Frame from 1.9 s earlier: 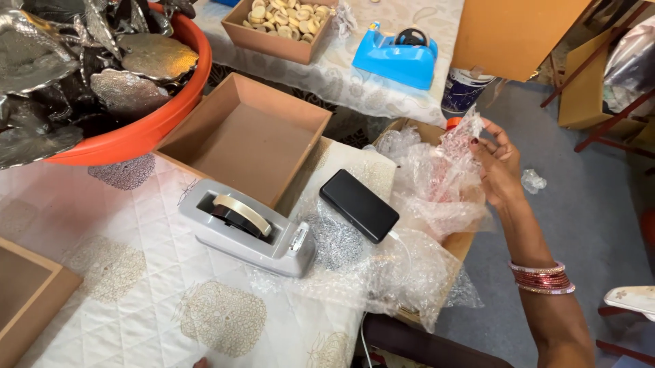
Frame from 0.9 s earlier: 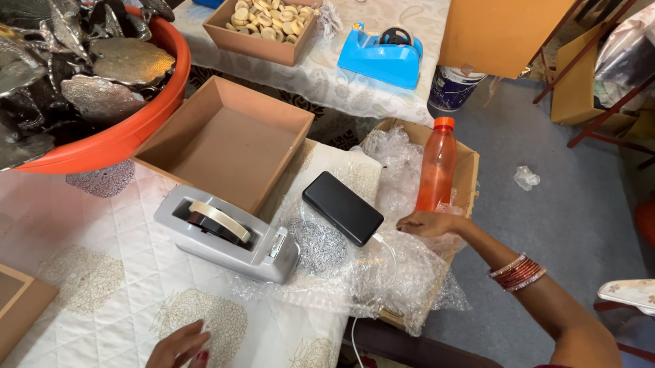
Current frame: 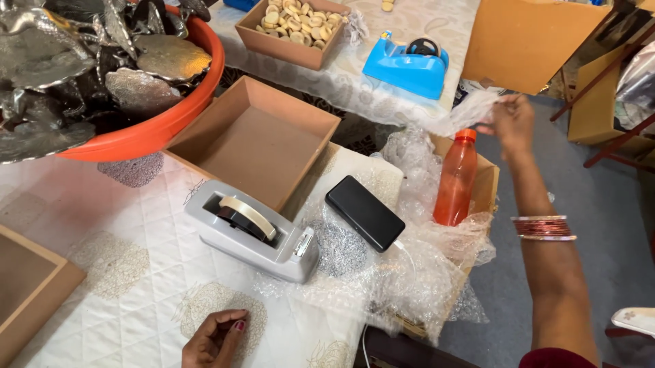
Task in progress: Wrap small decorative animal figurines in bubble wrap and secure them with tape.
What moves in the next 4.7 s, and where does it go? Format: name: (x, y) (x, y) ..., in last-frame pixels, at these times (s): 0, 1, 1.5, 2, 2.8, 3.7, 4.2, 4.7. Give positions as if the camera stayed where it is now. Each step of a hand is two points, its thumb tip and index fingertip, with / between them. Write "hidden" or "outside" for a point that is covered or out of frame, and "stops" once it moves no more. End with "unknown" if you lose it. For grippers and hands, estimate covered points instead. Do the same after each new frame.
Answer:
small bubble wrap strip: (466, 112) (234, 270) (126, 345) (123, 336) outside outside outside outside
left hand: (237, 328)/(240, 315) (192, 292)/(204, 277) (55, 343)/(109, 289) (71, 332)/(78, 338) outside outside outside outside
right hand: (494, 107)/(498, 100) (202, 247)/(199, 216) (41, 327)/(26, 284) (83, 301)/(89, 289) (92, 321)/(75, 315) outside/(88, 366) outside outside

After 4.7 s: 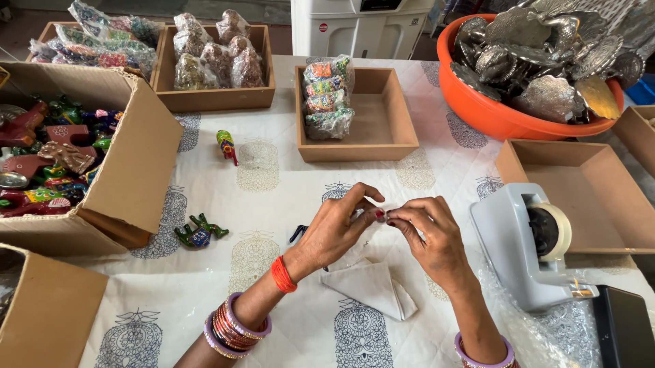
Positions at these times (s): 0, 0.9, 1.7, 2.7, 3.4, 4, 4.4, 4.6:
small bubble wrap strip: (366, 233) (384, 223) (413, 207) (413, 277) (393, 276) (401, 274) (402, 283) (384, 284)
left hand: (380, 218)/(376, 198) (356, 200)/(358, 192) (342, 172)/(342, 165) (385, 215)/(378, 200) (362, 185)/(371, 196) (364, 191)/(374, 199) (388, 223)/(382, 208) (384, 218)/(388, 211)
right hand: (395, 223)/(394, 211) (440, 201)/(438, 197) (502, 185)/(488, 195) (391, 215)/(388, 204) (401, 210)/(393, 200) (406, 216)/(400, 204) (402, 218)/(398, 202) (404, 225)/(397, 210)

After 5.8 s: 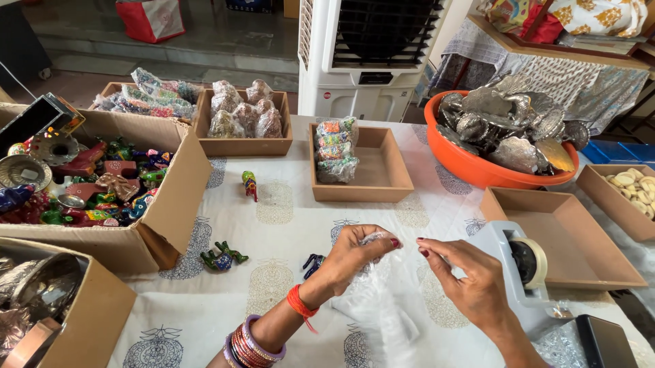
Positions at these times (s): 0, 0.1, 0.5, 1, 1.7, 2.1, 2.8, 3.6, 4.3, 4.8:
small bubble wrap strip: (381, 305) (381, 307) (383, 309) (387, 309) (389, 326) (395, 313) (399, 309) (377, 301) (364, 304) (376, 304)
left hand: (394, 245)/(399, 246) (396, 247)/(401, 250) (399, 250)/(403, 254) (403, 272)/(405, 261) (412, 299)/(417, 292) (404, 263)/(412, 262) (403, 254)/(412, 261) (376, 235)/(387, 243) (374, 245)/(382, 255) (376, 247)/(384, 259)
right hand: (426, 256)/(421, 240) (423, 255)/(420, 241) (414, 261)/(413, 249) (427, 258)/(415, 251) (450, 222)/(447, 217) (434, 245)/(432, 233) (420, 260)/(413, 247) (486, 254)/(482, 250) (482, 366)/(480, 358) (483, 356)/(482, 341)

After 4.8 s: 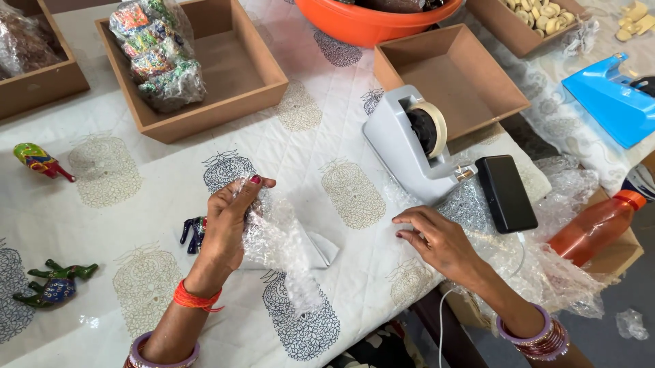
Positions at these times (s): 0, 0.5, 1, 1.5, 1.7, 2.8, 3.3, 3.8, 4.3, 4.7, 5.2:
small bubble wrap strip: (278, 245) (275, 245) (279, 245) (289, 254) (307, 290) (377, 322) (379, 314) (375, 316) (363, 295) (325, 291) (315, 281)
left hand: (255, 181)/(272, 189) (258, 183)/(274, 191) (267, 188)/(282, 196) (287, 205)/(299, 208) (324, 244)/(335, 238) (377, 283)/(407, 260) (384, 269)/(392, 246) (388, 267)/(395, 243) (364, 239)/(370, 241) (314, 235)/(326, 230) (288, 215)/(294, 197)
right hand: (400, 238)/(397, 225) (407, 253)/(401, 248) (429, 270)/(396, 253) (420, 271)/(402, 253) (425, 260)/(411, 243) (423, 238)/(410, 227) (436, 240)/(420, 222) (417, 252)/(419, 236) (414, 247)/(401, 242) (416, 237)/(403, 199) (330, 262)/(322, 196)

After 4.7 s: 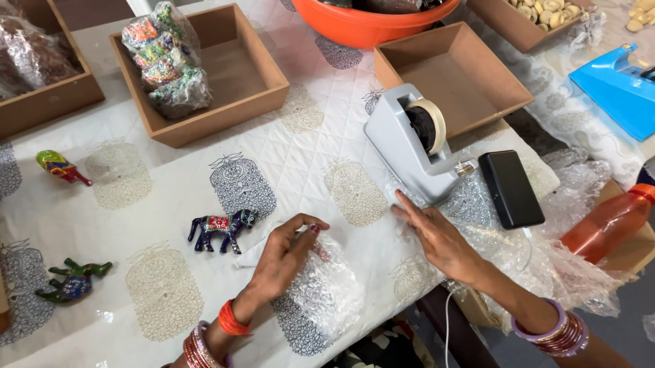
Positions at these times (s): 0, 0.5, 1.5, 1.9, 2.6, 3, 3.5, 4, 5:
small bubble wrap strip: (325, 286) (314, 276) (303, 225) (309, 246) (278, 256) (296, 261) (290, 278) (288, 273) (302, 277)
left hand: (313, 232)/(326, 227) (287, 212)/(294, 195) (226, 207)/(228, 185) (263, 214)/(249, 185) (262, 214)/(268, 219) (271, 232)/(259, 206) (291, 235)/(271, 210) (252, 210)/(258, 211) (299, 246)/(268, 223)
right hand: (415, 234)/(400, 196) (328, 256)/(320, 193) (333, 182)/(319, 199) (292, 207)/(291, 220) (308, 223)/(307, 214) (311, 204)/(303, 199) (298, 216)/(288, 196) (305, 213)/(298, 206) (304, 205)/(309, 211)

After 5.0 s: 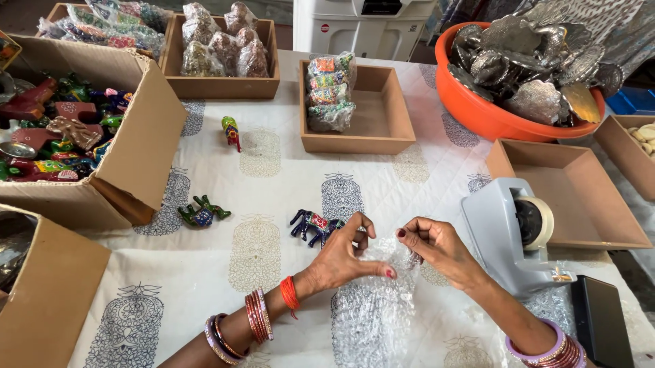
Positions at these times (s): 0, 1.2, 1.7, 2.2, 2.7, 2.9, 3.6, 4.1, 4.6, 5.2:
small bubble wrap strip: (377, 296) (394, 274) (384, 271) (386, 257) (389, 247) (394, 248) (374, 252) (378, 256) (377, 254) (383, 260)
left hand: (390, 267)/(368, 237) (351, 210)/(351, 209) (340, 209)/(335, 200) (338, 215)/(352, 211) (365, 232)/(353, 191) (366, 235)/(352, 190) (365, 239)/(357, 193) (364, 241)/(359, 196) (363, 239)/(359, 196) (366, 241)/(364, 198)
right hand: (402, 236)/(401, 243) (399, 246)/(391, 241) (408, 280)/(401, 274) (434, 283)/(423, 269) (445, 285)/(430, 260) (450, 279)/(437, 255) (482, 298)/(471, 280) (504, 337)/(471, 298) (481, 341)/(469, 334) outside

